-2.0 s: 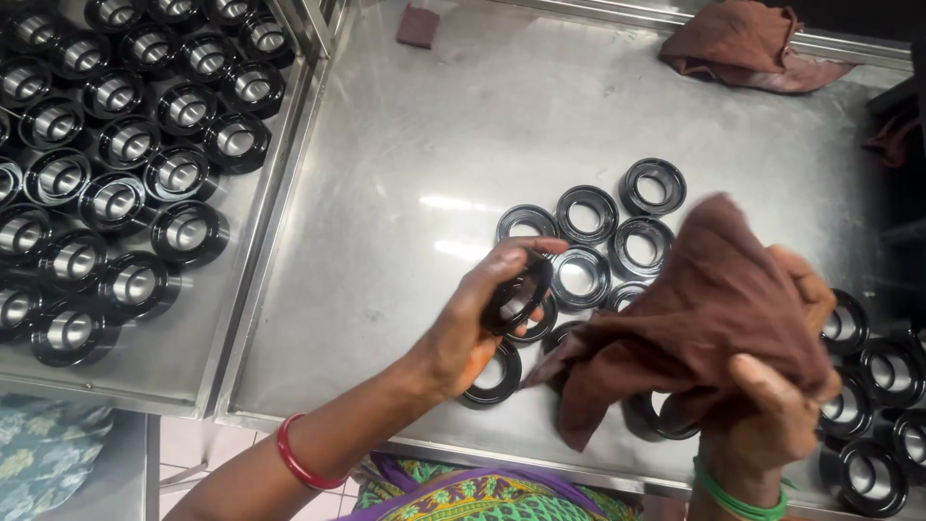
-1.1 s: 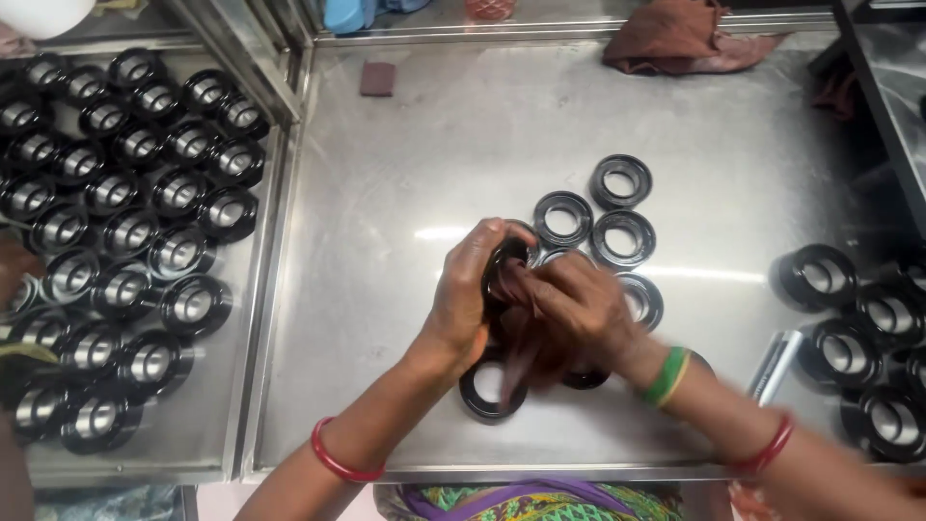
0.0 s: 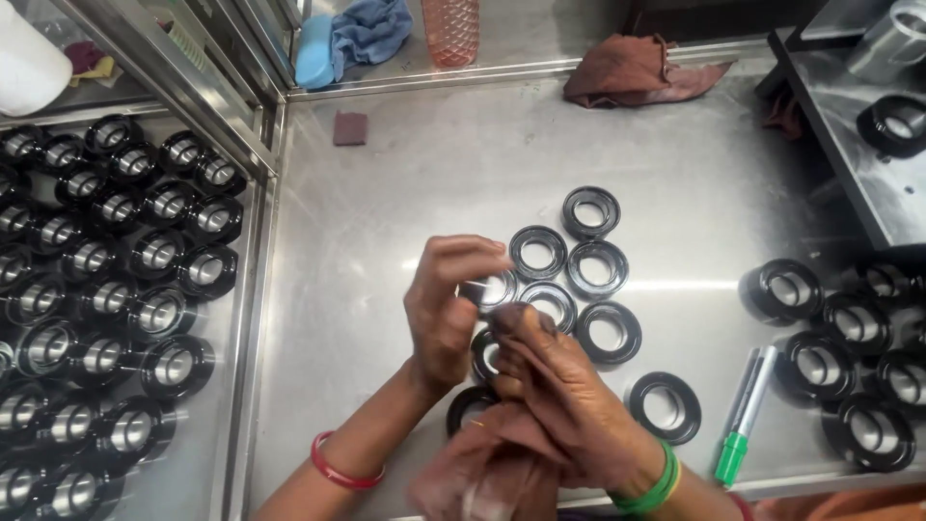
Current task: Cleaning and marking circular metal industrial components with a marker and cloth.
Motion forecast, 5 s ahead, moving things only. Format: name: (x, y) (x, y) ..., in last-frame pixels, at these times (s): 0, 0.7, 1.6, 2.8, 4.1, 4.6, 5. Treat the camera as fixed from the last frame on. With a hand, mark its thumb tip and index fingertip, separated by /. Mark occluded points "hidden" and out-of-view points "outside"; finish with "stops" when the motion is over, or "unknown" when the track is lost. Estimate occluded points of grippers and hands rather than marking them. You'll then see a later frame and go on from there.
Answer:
brown wiping cloth: (489, 466) (521, 426) (539, 400) (493, 457) (526, 467) (584, 441) (632, 419)
black metal ring: (499, 311) (454, 399) (401, 392) (464, 385) (478, 366) (344, 319) (298, 285)
black metal ring: (489, 355) (489, 355) (489, 355) (489, 355) (489, 355) (489, 355) (475, 341)
left hand: (466, 303)/(499, 263) (493, 339)/(542, 330) (420, 325)/(464, 306) (468, 357)/(493, 349) (516, 418)/(504, 381) (374, 349)/(369, 330) (461, 354)/(463, 339)
right hand: (532, 311)/(502, 334) (553, 354)/(560, 323) (574, 369)/(558, 338) (578, 315)/(538, 363) (487, 373)/(488, 332) unknown

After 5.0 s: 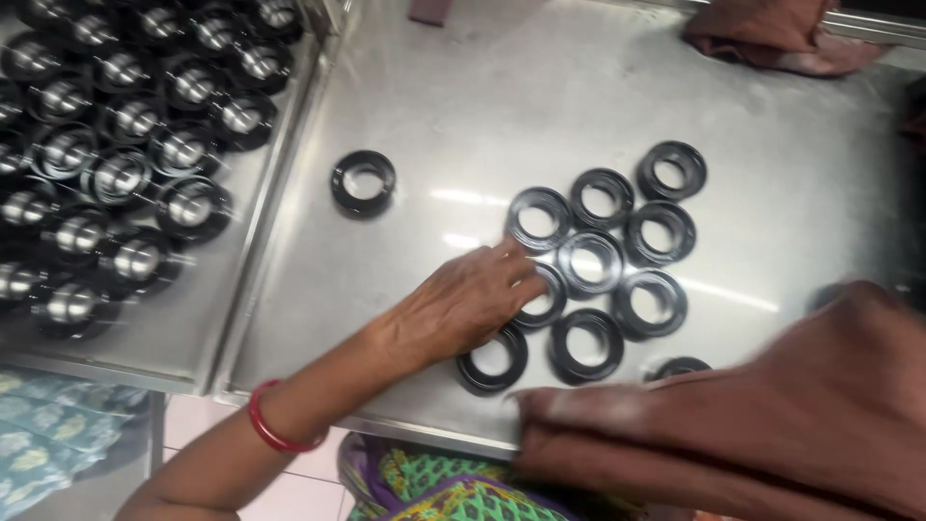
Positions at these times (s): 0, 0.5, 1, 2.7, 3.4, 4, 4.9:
brown wiping cloth: (677, 433) (746, 430) (555, 386) hidden (572, 370) (580, 438) (658, 404)
black metal ring: (535, 297) (497, 271) (502, 303) (449, 210) stops
black metal ring: (538, 220) (538, 220) (538, 220) (564, 224) (549, 274) (595, 362) (430, 295)
left hand: (511, 305)/(518, 290) (491, 304)/(491, 284) (473, 269)/(496, 291) (558, 261)/(557, 223) (518, 240)/(536, 279) (613, 309)/(619, 315) (459, 282)/(482, 277)

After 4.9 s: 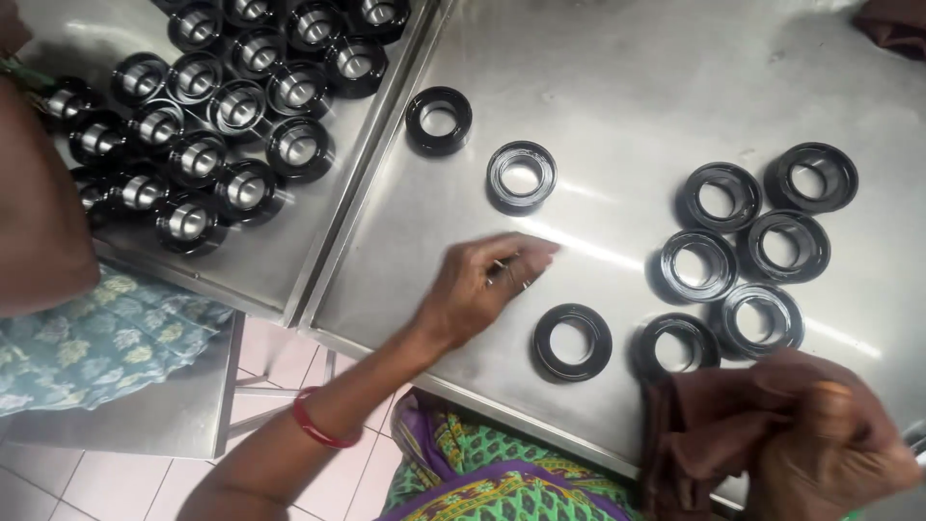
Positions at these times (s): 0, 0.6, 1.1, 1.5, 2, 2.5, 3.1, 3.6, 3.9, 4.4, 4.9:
brown wiping cloth: (745, 420) (725, 410) (609, 423) (636, 459) (649, 386) (808, 442) (741, 428) (704, 392) (622, 426) (651, 392) outside
black metal ring: (506, 268) (446, 173) stops
black metal ring: (572, 343) (575, 335) (608, 340) (671, 450) (601, 340) (454, 262) (460, 237) stops
black metal ring: (677, 349) (677, 349) (677, 349) (677, 349) (677, 349) (677, 349) (664, 344) (651, 364) (629, 381) (614, 348) (518, 207)
left hand: (534, 256)/(554, 252) (573, 400)/(568, 364) (574, 280)/(584, 323) (666, 377)/(678, 383) (558, 282)/(601, 299) (484, 310)/(497, 257) (666, 357)/(633, 351) (633, 330)/(621, 350) (621, 304)/(631, 336) (634, 356)/(640, 290) (613, 267)/(640, 239)
right hand: (819, 387)/(754, 379) (714, 365)/(735, 357) (586, 414)/(589, 373) (701, 371)/(636, 374) (644, 359)/(628, 349) (924, 421)/(869, 429) (716, 405)/(739, 373) (663, 364)/(660, 336) (683, 337)/(630, 359) (646, 350)/(653, 348) outside

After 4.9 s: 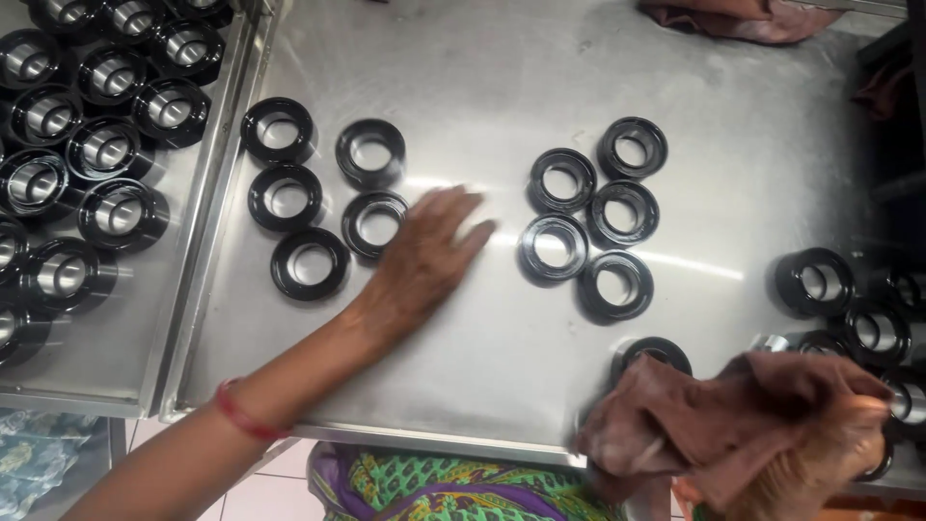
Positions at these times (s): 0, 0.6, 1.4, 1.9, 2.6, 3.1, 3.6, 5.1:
brown wiping cloth: (723, 420) (556, 356) (499, 418) (557, 394) (640, 387) (489, 411) (461, 420) (593, 366)
black metal ring: (554, 247) (501, 309) (483, 363) (512, 282) (416, 133) stops
black metal ring: (561, 181) (561, 181) (561, 181) (561, 181) (541, 221) (481, 302) (475, 353) (435, 206)
black metal ring: (616, 285) (616, 285) (616, 285) (616, 285) (616, 285) (616, 285) (616, 285) (540, 309)
left hand: (478, 258)/(492, 226) (469, 253)/(480, 292) (451, 269)/(485, 290) (531, 285)/(537, 270) (562, 239)/(540, 231) (449, 258)/(475, 287) (442, 284)/(481, 297) (539, 261)/(533, 294)
right hand: (792, 394)/(755, 359) (529, 353)/(537, 311) (544, 300)/(495, 333) (597, 334)/(598, 325) (653, 340)/(665, 308) (478, 355)/(473, 323) (528, 311)/(490, 334) (583, 343)/(599, 303)

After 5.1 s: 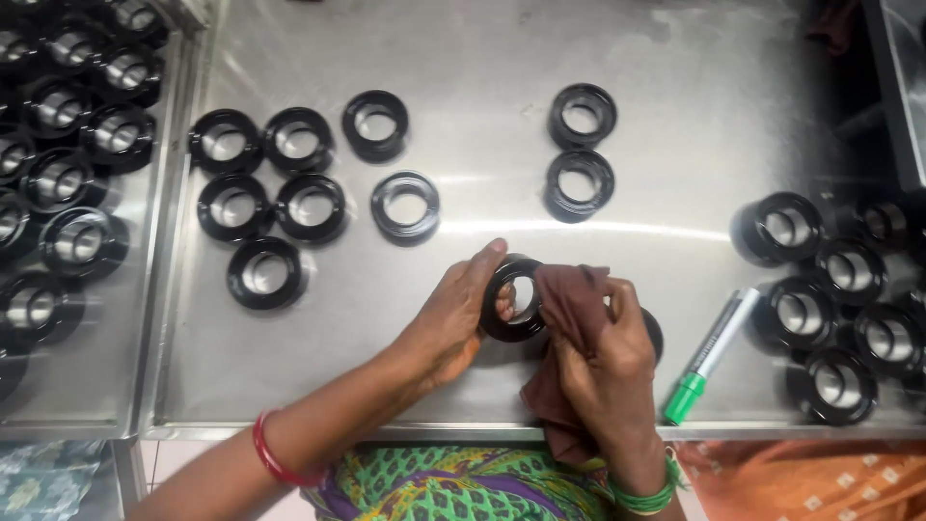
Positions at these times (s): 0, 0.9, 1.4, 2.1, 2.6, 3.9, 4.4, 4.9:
brown wiping cloth: (569, 347) (456, 424) (523, 378) (716, 403) (507, 404) (673, 368) (647, 396) (571, 390)
black metal ring: (514, 297) (453, 359) (425, 329) (355, 265) stops
black metal ring: (647, 337) (647, 337) (647, 337) (586, 303) (478, 298) (474, 133) (429, 114) (429, 114)
black metal ring: (582, 116) (582, 116) (582, 116) (582, 116) (582, 116) (582, 116) (562, 181) (443, 288)
left hand: (509, 250)/(508, 284) (412, 288)/(446, 321) (447, 327)/(449, 291) (595, 343)/(585, 335) (461, 274)/(485, 296) (514, 161)/(504, 124) (566, 249)/(578, 192) (478, 328)/(456, 300)
right hand: (559, 326)/(567, 284) (493, 292)/(472, 341) (527, 356)/(536, 330) (712, 371)/(722, 343) (495, 355)/(491, 324) (777, 311)/(739, 326) (711, 329)/(691, 331) (560, 326)/(570, 306)

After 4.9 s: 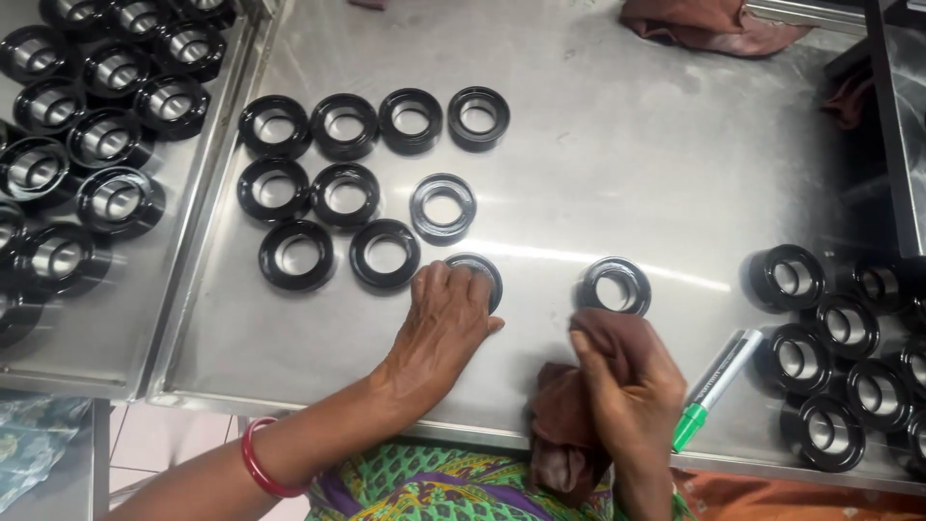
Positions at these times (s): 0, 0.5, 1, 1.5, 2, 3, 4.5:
brown wiping cloth: (586, 398) (470, 349) (495, 443) (536, 381) (532, 390) (422, 366) (712, 434)
black metal ring: (470, 285) (434, 306) (488, 388) (456, 341) (312, 309) (288, 338) (288, 338)
black metal ring: (615, 289) (615, 289) (615, 289) (615, 289) (615, 289) (418, 304) (559, 55)
left hand: (498, 328)/(482, 298) (418, 266)/(435, 302) (475, 332)/(494, 357) (450, 296)/(439, 320) (344, 354)/(324, 330) (349, 287)/(413, 283) (581, 92)/(556, 57)
right hand: (582, 336)/(594, 318) (457, 328)/(459, 301) (547, 327)/(500, 366) (528, 311)/(546, 301) (527, 318)/(550, 288) (437, 362)/(408, 322) (716, 192)/(699, 157)

